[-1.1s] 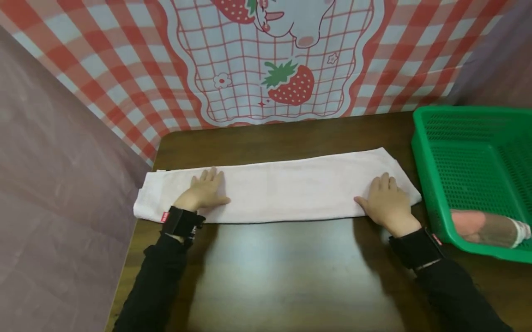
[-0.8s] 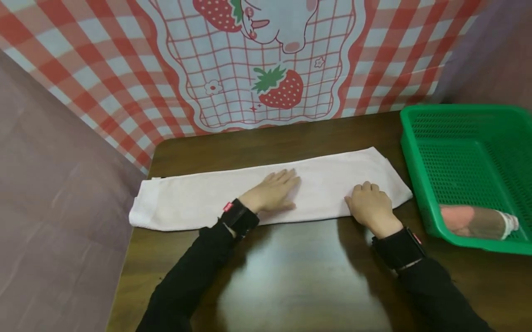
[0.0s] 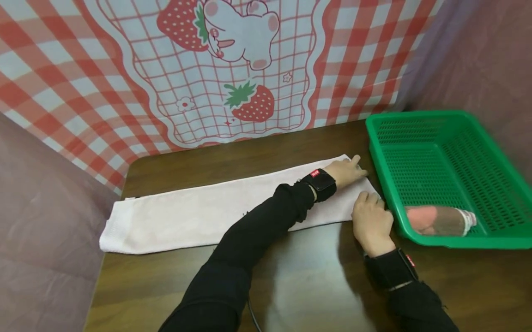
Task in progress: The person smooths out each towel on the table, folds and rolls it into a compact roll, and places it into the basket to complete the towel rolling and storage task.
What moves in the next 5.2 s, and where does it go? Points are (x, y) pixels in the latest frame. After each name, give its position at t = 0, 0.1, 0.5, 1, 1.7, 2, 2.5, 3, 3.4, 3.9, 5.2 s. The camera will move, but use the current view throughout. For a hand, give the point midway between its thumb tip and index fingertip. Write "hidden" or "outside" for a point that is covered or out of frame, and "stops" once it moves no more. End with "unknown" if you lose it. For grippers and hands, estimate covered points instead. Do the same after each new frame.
pale pink towel: (243, 205) (243, 205) (237, 203) (225, 203) (215, 202) (215, 200) (215, 200) (202, 205) (203, 203) (206, 204) (242, 229)
left hand: (367, 174) (368, 174) (356, 169) (345, 166) (313, 177) (321, 177) (327, 173) (304, 179) (309, 182) (321, 176) (320, 178)
right hand: (365, 205) (366, 202) (366, 198) (346, 192) (317, 208) (332, 207) (330, 208) (315, 217) (320, 210) (326, 204) (324, 203)

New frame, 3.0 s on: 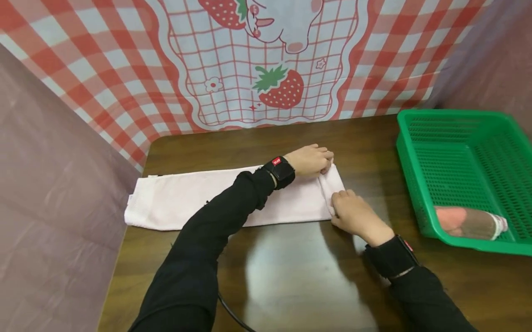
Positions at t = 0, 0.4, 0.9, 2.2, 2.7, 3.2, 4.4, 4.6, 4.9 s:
pale pink towel: (229, 187) (230, 185) (233, 187) (268, 214) (268, 218) (277, 217) (273, 217) (274, 218) (284, 221)
left hand: (327, 171) (332, 174) (345, 169) (344, 171) (337, 173) stops
right hand: (338, 209) (343, 203) (349, 197) (347, 196) (342, 197) (351, 197) (336, 197) (335, 200) (347, 202)

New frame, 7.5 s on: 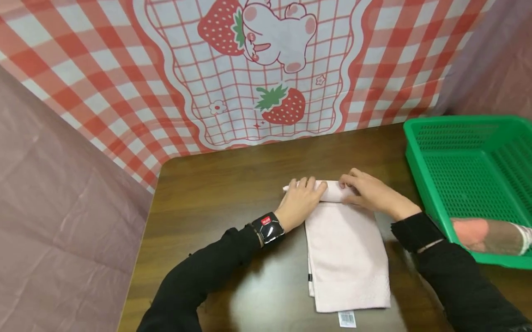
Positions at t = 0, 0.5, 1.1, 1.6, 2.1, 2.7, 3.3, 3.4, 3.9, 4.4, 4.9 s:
pale pink towel: (345, 245) (353, 250) (333, 237) (335, 236) (332, 247) (327, 233) (325, 225) stops
left hand: (322, 189) (325, 197) (320, 188) (319, 191) (323, 197) (319, 201) (314, 198) (314, 200) (314, 205) (314, 205) (324, 209)
right hand: (345, 194) (349, 198) (348, 198) (351, 200) (351, 215) (345, 205) (348, 201) (348, 199) (346, 205) (338, 207) (334, 209)

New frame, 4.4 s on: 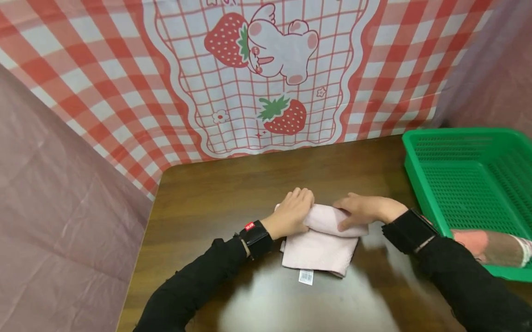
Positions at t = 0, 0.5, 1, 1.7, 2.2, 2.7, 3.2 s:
pale pink towel: (323, 237) (323, 238) (319, 221) (319, 225) (320, 216) (323, 206) (376, 174)
left hand: (314, 215) (324, 219) (320, 212) (323, 229) (321, 212) (318, 203) (362, 174)
right hand: (338, 218) (334, 219) (333, 213) (328, 227) (330, 219) (337, 206) (381, 177)

